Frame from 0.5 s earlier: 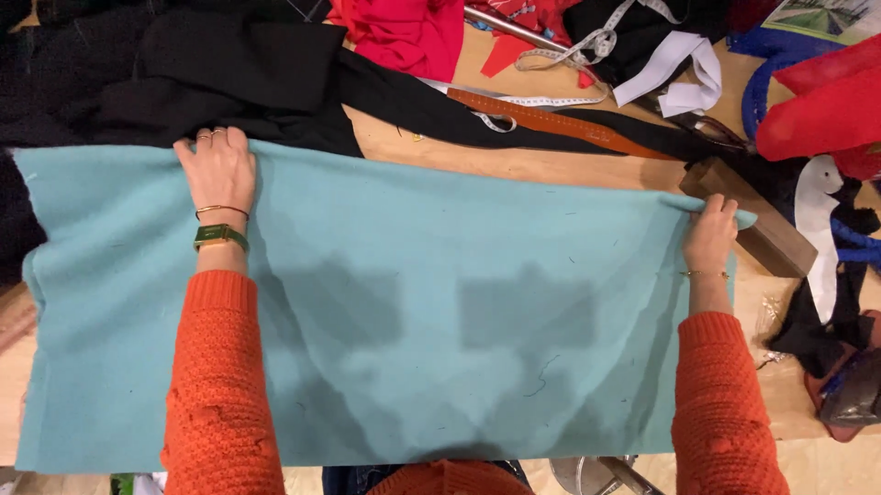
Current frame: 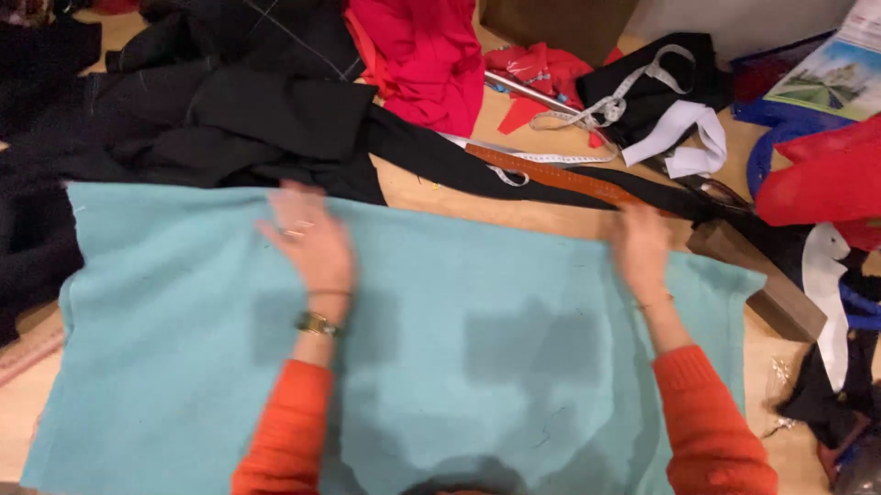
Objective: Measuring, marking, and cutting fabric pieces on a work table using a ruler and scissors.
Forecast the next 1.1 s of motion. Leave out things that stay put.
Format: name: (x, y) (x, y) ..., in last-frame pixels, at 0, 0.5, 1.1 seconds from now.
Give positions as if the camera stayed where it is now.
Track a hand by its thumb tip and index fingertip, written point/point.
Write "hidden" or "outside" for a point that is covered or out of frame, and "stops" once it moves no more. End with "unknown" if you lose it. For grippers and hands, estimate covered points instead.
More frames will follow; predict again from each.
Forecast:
long black fabric strip: (530, 186) (529, 170) (488, 228)
left hand: (321, 218)/(310, 201) (368, 231)/(346, 194) (373, 131)/(418, 155)
right hand: (618, 224)/(621, 206) (573, 166)/(569, 161) (486, 252)/(479, 238)

